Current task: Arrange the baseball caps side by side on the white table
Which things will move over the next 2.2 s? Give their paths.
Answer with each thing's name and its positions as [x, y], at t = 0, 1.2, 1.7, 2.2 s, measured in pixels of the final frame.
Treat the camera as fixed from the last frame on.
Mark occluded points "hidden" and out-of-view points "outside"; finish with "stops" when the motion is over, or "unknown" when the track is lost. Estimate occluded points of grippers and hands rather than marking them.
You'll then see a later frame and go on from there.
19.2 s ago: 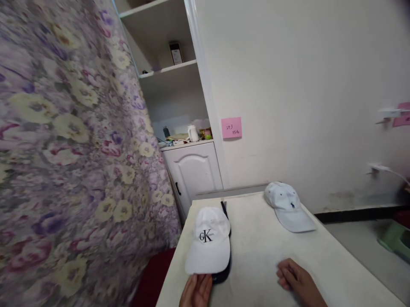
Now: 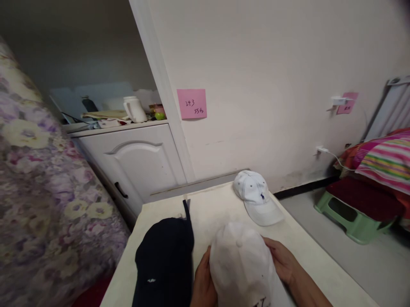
white CK baseball cap: [242, 269] hidden hidden [214, 211]

